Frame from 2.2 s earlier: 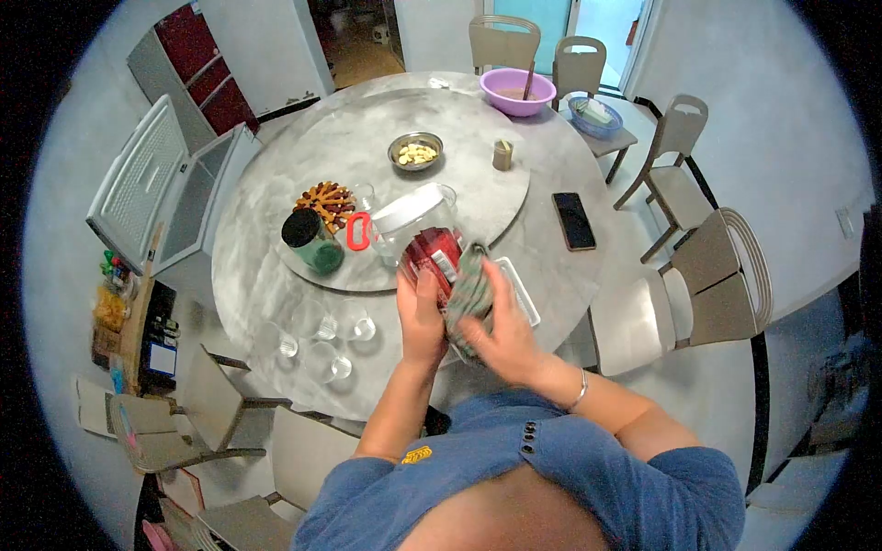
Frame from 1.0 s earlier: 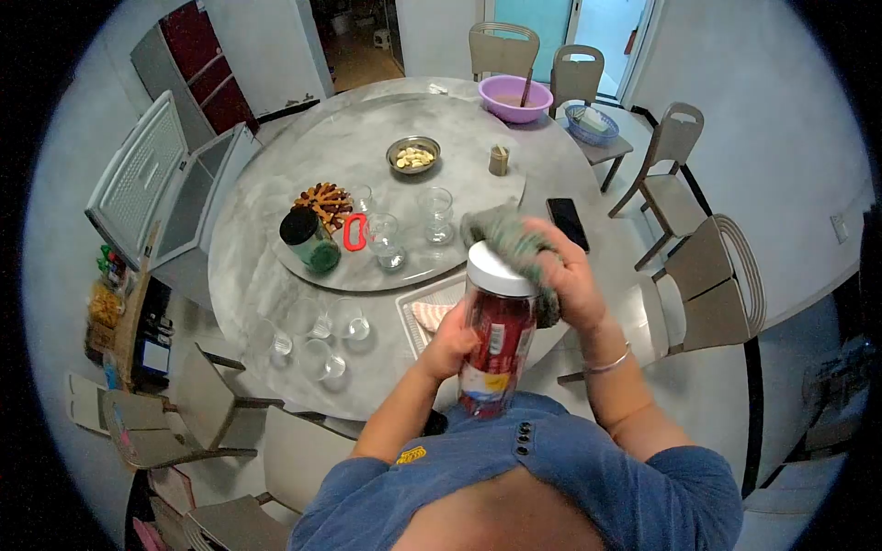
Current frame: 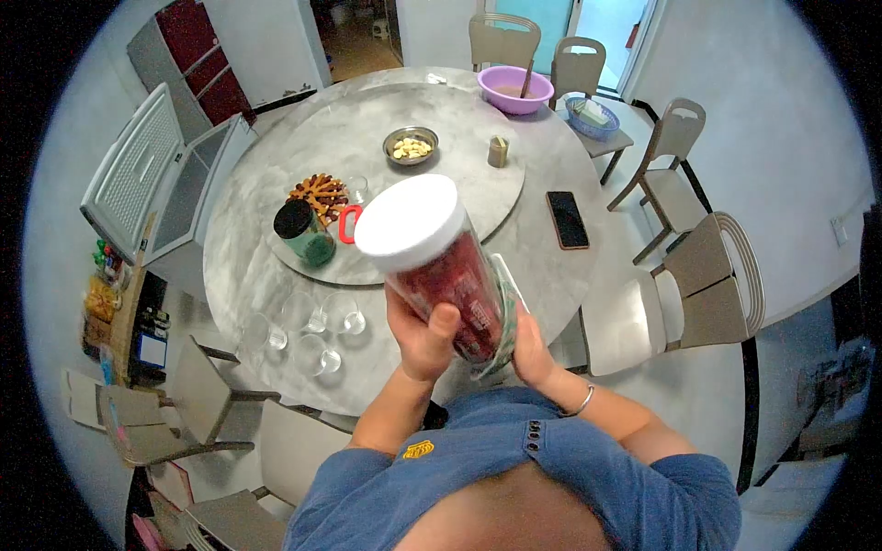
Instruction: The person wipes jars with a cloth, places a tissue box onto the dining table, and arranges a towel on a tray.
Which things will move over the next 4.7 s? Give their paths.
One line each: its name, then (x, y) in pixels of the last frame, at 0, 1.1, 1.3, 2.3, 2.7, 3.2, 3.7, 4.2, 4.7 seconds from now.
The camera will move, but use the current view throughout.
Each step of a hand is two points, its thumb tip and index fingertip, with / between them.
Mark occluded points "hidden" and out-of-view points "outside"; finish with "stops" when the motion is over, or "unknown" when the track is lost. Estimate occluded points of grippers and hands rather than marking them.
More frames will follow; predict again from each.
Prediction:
clear jar with white lid and red sachets: (441, 275) (511, 169) (492, 162) (471, 169) stops
gray-green rag: (504, 324) (521, 208) (504, 197) (525, 242) stops
left hand: (460, 313)/(422, 253) (525, 184)/(492, 148) (510, 171)/(478, 140) (511, 276)/(506, 251) (554, 397)/(557, 377) (670, 462)/(678, 446) (720, 426)/(723, 415) (773, 363)/(775, 357) (787, 319)/(785, 312)
right hand: (502, 312)/(489, 290) (518, 197)/(527, 161) (502, 185)/(510, 152) (574, 281)/(576, 268) (568, 400)/(569, 402) (674, 479)/(673, 479) (712, 442)/(708, 440) (759, 392)/(756, 393) (789, 332)/(788, 333)

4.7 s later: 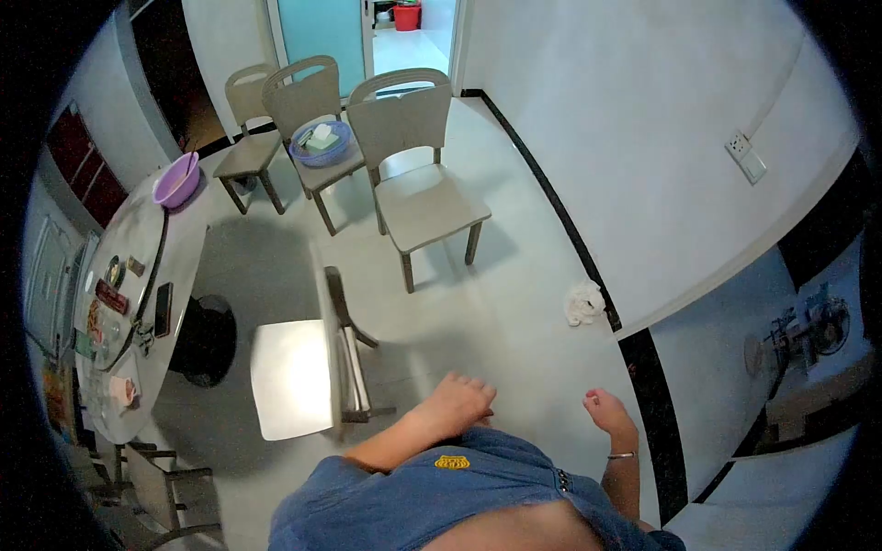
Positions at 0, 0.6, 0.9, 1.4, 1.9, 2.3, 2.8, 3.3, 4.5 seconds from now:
left hand: (484, 413)/(485, 396) (548, 247)/(540, 238) (571, 183)/(564, 175) (565, 124)/(558, 120) (504, 85)/(497, 83) (470, 66)/(463, 66) (428, 62)/(422, 65) (370, 88)/(365, 94) (326, 141)/(328, 153)
right hand: (585, 399)/(589, 397) (583, 256)/(581, 258) (608, 212)/(608, 217) (592, 137)/(592, 140) (520, 97)/(519, 100) (489, 78)/(489, 81) (429, 64)/(428, 67) (378, 80)/(377, 84) (311, 127)/(308, 131)

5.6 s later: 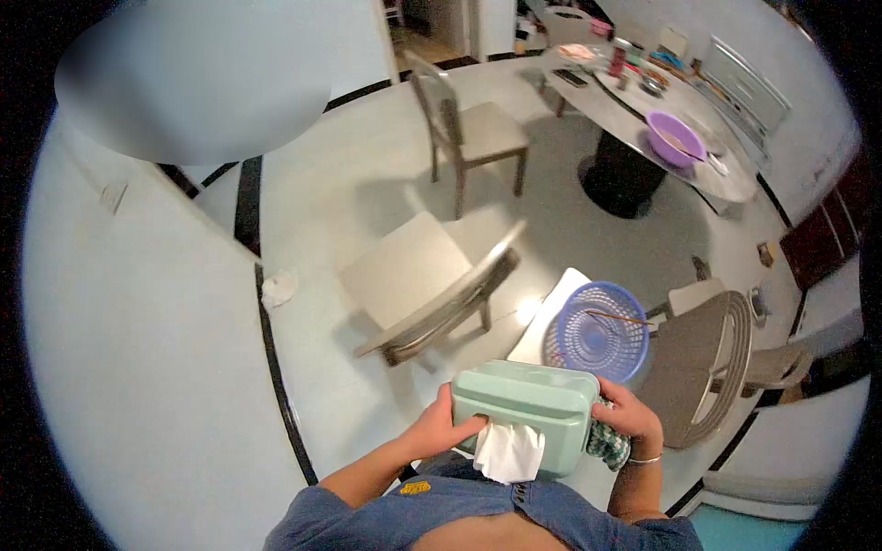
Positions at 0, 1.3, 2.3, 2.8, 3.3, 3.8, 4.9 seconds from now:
mint green tissue box: (524, 413) (191, 314) (233, 168) (266, 120) (307, 80) (357, 49) (473, 15)
green and white striped towel: (606, 441) (230, 310) (250, 170) (281, 123) (312, 90) (362, 55) hidden
left hand: (481, 421)/(461, 386) (176, 319)/(176, 316) (225, 167)/(226, 167) (258, 120)/(258, 122) (300, 77)/(303, 77) (350, 48)/(353, 49) (476, 13)/(485, 17)
right hand: (586, 410)/(578, 383) (201, 285)/(217, 284) (243, 149)/(255, 154) (276, 106)/(286, 112) (314, 73)/(325, 79) (364, 42)/(376, 43) (462, 15)/(472, 10)

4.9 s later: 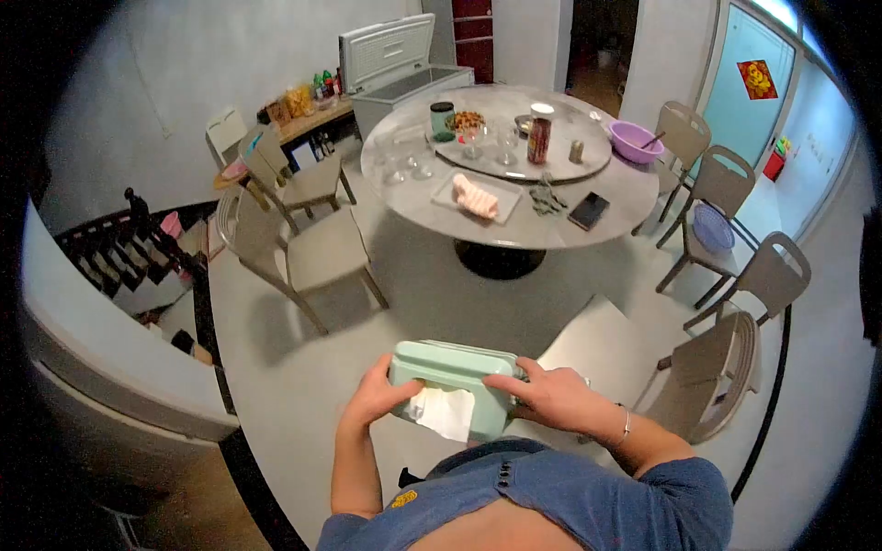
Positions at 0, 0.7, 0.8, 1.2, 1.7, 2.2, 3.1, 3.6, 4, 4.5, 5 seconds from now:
mint green tissue box: (452, 390) (415, 199) (427, 185) (481, 153) (584, 86) (578, 108) (562, 119) stops
green and white striped towel: hidden hidden hidden hidden (588, 120) (594, 130) (588, 122) (490, 149) (472, 150) (488, 145) (541, 154)
left hand: (418, 384)/(405, 361) (394, 184)/(394, 182) (405, 167)/(407, 166) (462, 128)/(465, 126) (552, 65)/(549, 62) (511, 85)/(510, 84) (492, 128)/(493, 131) (488, 144)/(493, 147) (456, 139)/(461, 139) (482, 127)/(486, 128) (519, 143)/(517, 134)
right hand: (516, 415)/(490, 381) (426, 227)/(427, 174) (433, 215)/(441, 159) (481, 192)/(502, 141) (581, 111)/(610, 86) (581, 118)/(595, 100) (590, 104)/(587, 111) (508, 132)/(506, 135) (487, 147)/(487, 147) (500, 146)/(502, 151) (559, 145)/(553, 149)

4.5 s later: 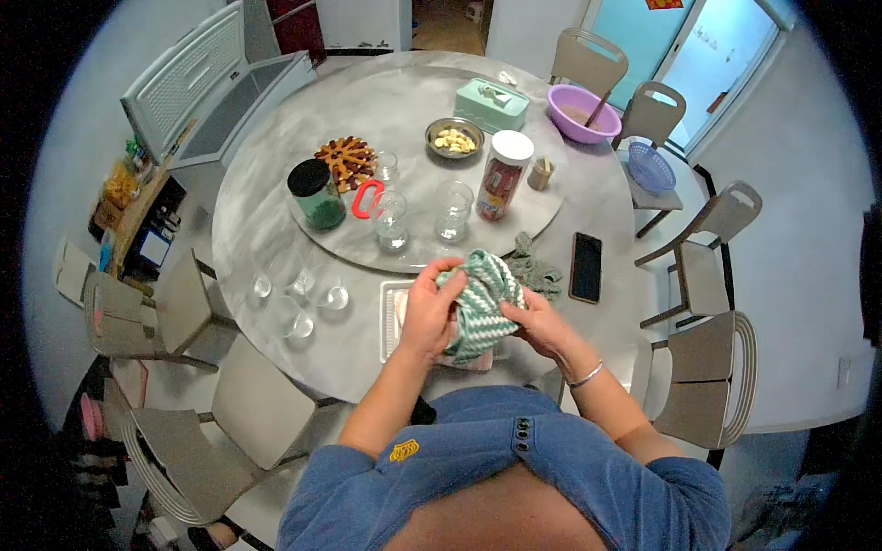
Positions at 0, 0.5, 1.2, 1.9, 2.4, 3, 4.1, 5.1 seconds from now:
clear jar with white lid and red sachets: (502, 176) (502, 176) (525, 173) (538, 312) (530, 260) (490, 241) (538, 294) (531, 290)
green and white striped towel: (481, 303) (565, 277) (607, 226) (592, 276) (552, 308) (524, 254) (555, 257) (563, 263)
left hand: (460, 274)/(459, 260) (496, 232)/(480, 205) (544, 191)/(510, 157) (566, 317)/(558, 259) (528, 247)/(523, 230) (474, 220)/(507, 222) (534, 299)/(539, 277) (542, 305)/(521, 259)
right hand: (504, 299)/(494, 285) (596, 257)/(578, 255) (625, 225)/(613, 218) (587, 253)/(565, 241) (541, 299)/(574, 257) (498, 328)/(512, 266) (580, 216)/(566, 202) (584, 215)/(576, 203)

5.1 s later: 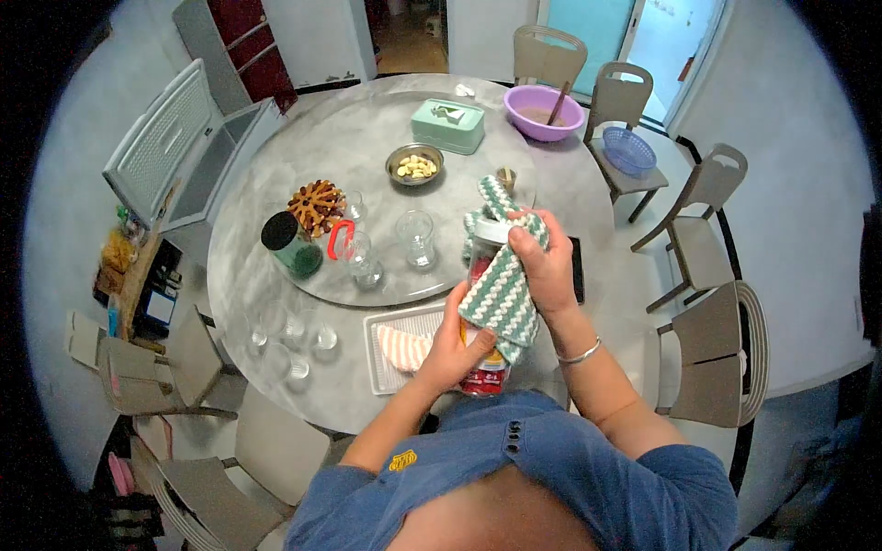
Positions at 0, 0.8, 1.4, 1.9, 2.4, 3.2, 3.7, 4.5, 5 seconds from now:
clear jar with white lid and red sachets: (489, 310) (454, 262) (470, 281) (478, 287) (476, 334) (425, 288) (475, 291) (481, 334) (485, 341)
green and white striped towel: (503, 282) (474, 343) (505, 362) (507, 273) (499, 282) (462, 375) (512, 367) (497, 300) (507, 293)
left hand: (490, 328)/(473, 281) (467, 284)/(450, 262) (504, 341)/(430, 278) (500, 336)/(452, 275) (440, 339)/(494, 314) (409, 304)/(411, 259) (479, 325)/(432, 252) (458, 303)/(481, 283) (495, 337)/(479, 298)
right hand: (514, 231)/(510, 218) (487, 289)/(487, 255) (499, 299)/(486, 311) (518, 298)/(503, 254) (519, 258)/(489, 232) (476, 340)/(479, 295) (485, 364)/(476, 337) (506, 263)/(492, 233) (518, 263)/(513, 247)

